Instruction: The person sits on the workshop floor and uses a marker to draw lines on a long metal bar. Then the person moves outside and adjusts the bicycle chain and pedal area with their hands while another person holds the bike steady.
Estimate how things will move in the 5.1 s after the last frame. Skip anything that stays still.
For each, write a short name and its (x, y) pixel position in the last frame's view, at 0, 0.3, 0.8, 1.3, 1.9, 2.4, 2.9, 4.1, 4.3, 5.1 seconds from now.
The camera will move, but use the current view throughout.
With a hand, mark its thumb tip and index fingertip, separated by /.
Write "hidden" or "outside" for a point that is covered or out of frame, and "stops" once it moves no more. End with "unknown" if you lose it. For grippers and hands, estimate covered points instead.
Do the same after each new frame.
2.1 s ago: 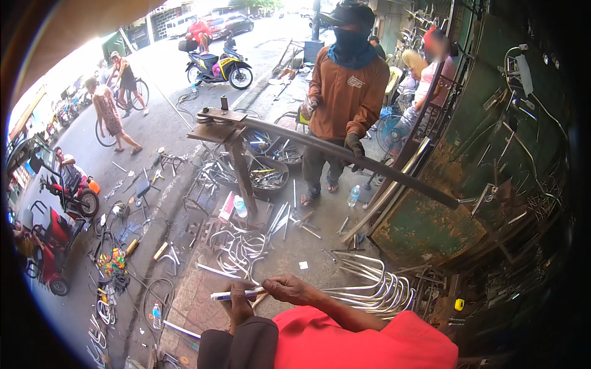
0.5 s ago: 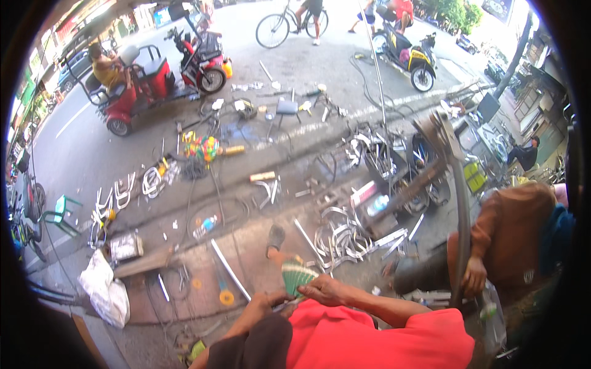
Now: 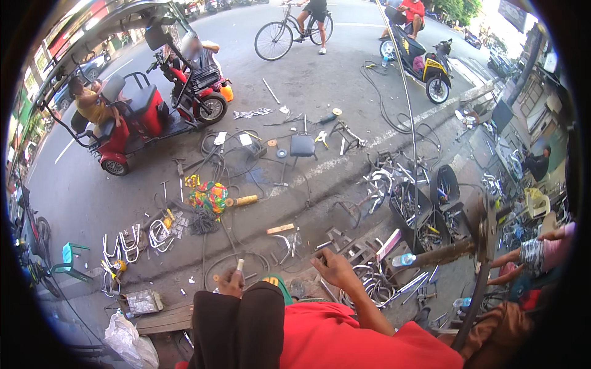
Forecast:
white marker pen with dark cap: (239, 268) (256, 210) (266, 89) (285, 55) (318, 29) (327, 23) (325, 19) (310, 17) (308, 20) (307, 20)
left hand: (241, 272)/(241, 271) (254, 212)/(256, 208) (260, 92)/(262, 90) (280, 53)/(281, 55) (313, 22)/(317, 26) (332, 20)/(334, 23) (324, 17)/(327, 19) (310, 16)/(312, 17) (306, 19)/(308, 20) (304, 20)/(305, 22)
right hand: (312, 261)/(320, 258) (300, 213)/(306, 214) (279, 108)/(281, 116) (292, 54)/(294, 59) (325, 33)/(325, 37) (335, 25)/(336, 28) outside (318, 20)/(320, 22) (312, 21)/(311, 22) (310, 18)/(310, 20)

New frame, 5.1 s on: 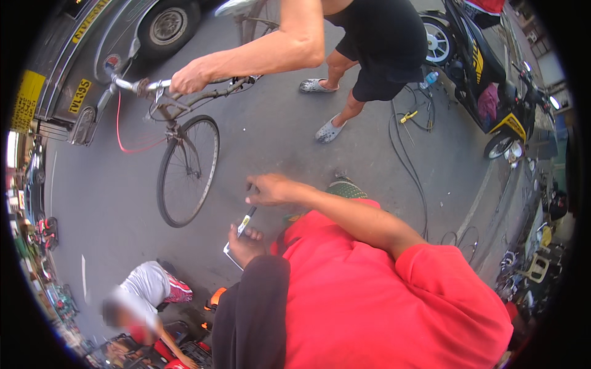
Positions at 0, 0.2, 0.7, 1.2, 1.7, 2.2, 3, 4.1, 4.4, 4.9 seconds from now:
white marker pen with dark cap: (241, 228) (240, 218) (268, 192) (296, 190) (284, 170) (191, 187) (193, 193) hidden hidden hidden
left hand: (231, 224)/(239, 221) (226, 214)/(236, 212) (254, 188)/(262, 186) (284, 185)/(292, 184) (271, 165)/(287, 171) (183, 183)/(190, 185) (189, 189)/(193, 193) (202, 194)/(205, 199) (202, 194)/(205, 198) (204, 185)/(206, 190)
right hand: (247, 201)/(249, 190) (253, 200)/(254, 192) (285, 170)/(281, 172) (304, 167)/(294, 167) (295, 145)/(296, 154) (233, 151)/(241, 160) (222, 132)/(225, 139) (225, 129)/(229, 135) (229, 126)/(232, 131) (234, 117)/(237, 119)

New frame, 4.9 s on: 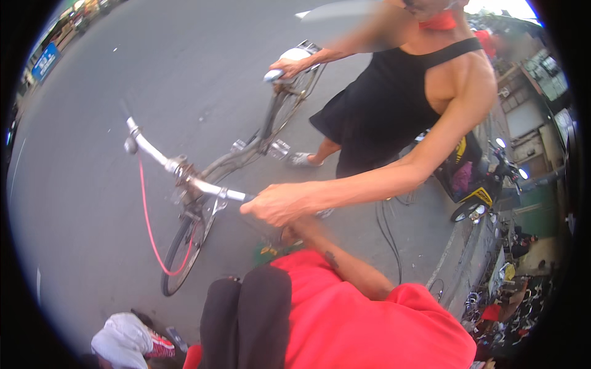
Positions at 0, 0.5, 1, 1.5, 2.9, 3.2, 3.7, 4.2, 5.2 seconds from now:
white marker pen with dark cap: hidden hidden hidden hidden (227, 287) (227, 256) (252, 193) (236, 195) (257, 210)
left hand: (216, 265)/(219, 270) (219, 253)/(221, 258) (221, 257)/(223, 262) (228, 283)/(230, 287) (228, 278)/(230, 281) (229, 248)/(229, 249) (257, 195)/(255, 191) (236, 188)/(235, 194) (263, 211)/(259, 212)
right hand: (284, 219)/(283, 219) (284, 215)/(284, 207) (282, 223)/(280, 217) (285, 233)/(283, 229) (295, 232)/(291, 230) (279, 213)/(278, 213) (273, 168)/(274, 170) (242, 180)/(240, 181) (265, 141)/(263, 137)

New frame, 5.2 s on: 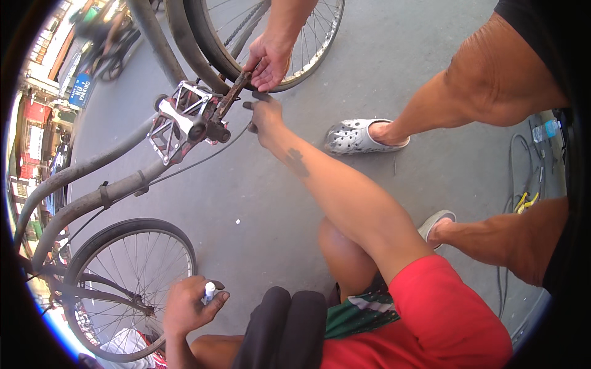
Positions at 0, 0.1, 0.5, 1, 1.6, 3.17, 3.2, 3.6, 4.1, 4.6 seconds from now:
white marker pen with dark cap: (209, 292) (202, 291) (203, 275) (194, 289) (182, 308) (188, 314) (188, 314) (185, 319) (192, 311) (193, 310)
left hand: (226, 297)/(216, 296) (222, 294)/(215, 294) (215, 280)/(210, 278) (206, 292)/(201, 290) (194, 310)/(188, 304) (199, 316)/(191, 312) (199, 316)/(191, 313) (196, 320)/(189, 316) (202, 314)/(191, 306) (202, 314)/(193, 304)
right hand: (253, 103)/(250, 96) (250, 87)/(248, 86) (249, 65)/(249, 71) (258, 60)/(253, 73) (247, 69)/(243, 80) (254, 67)/(244, 77) (254, 67)/(244, 77) (253, 68)/(247, 79) (233, 86)/(239, 91) (234, 89)/(237, 89)

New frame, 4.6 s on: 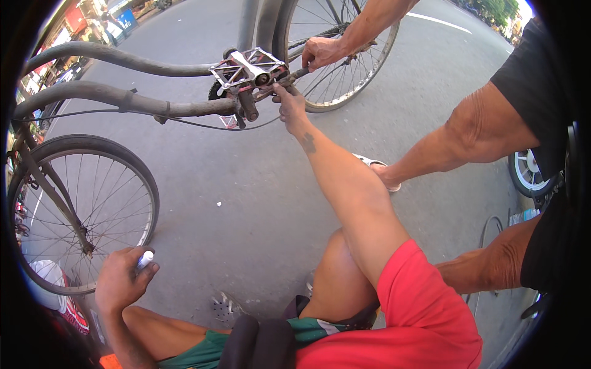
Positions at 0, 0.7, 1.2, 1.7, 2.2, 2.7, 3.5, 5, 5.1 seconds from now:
white marker pen with dark cap: (144, 261) (145, 262) (148, 261) (148, 259) (147, 264) (143, 268) (145, 265) (162, 263) (163, 264)
left hand: (152, 270)/(147, 255) (154, 269)/(151, 256) (160, 268)/(154, 254) (157, 267)/(153, 253) (157, 272)/(152, 258) (153, 277)/(146, 263) (154, 274)/(148, 261) (164, 273)/(159, 257) (165, 273)/(160, 258)
right hand: (276, 85)/(276, 87) (271, 83)/(265, 92) (268, 83)/(263, 93) (264, 76)/(268, 90) (265, 76)/(273, 92) (261, 80)/(271, 86) (258, 90)/(261, 91) (270, 86)/(270, 92) (270, 87)/(272, 92)

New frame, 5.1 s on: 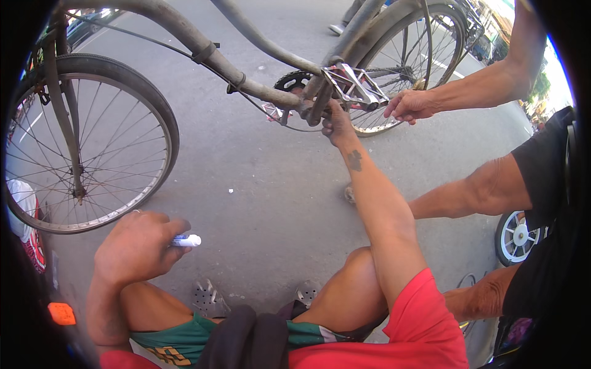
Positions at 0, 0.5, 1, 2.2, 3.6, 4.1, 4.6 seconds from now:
white marker pen with dark cap: (184, 241) (215, 235) (233, 270) (207, 267) (222, 160) (291, 187) (290, 188)
left hand: (184, 252)/(182, 233) (207, 245)/(204, 231) (214, 270)/(219, 256) (194, 268)/(203, 254) (225, 170)/(230, 152) (298, 191)/(297, 193) (282, 183)/(295, 186)
right hand: (329, 99)/(327, 104) (326, 133)/(327, 138) (294, 120)/(318, 98) (303, 124)/(314, 98) (261, 175)/(261, 175) (357, 134)/(353, 139) (352, 113)/(340, 119)

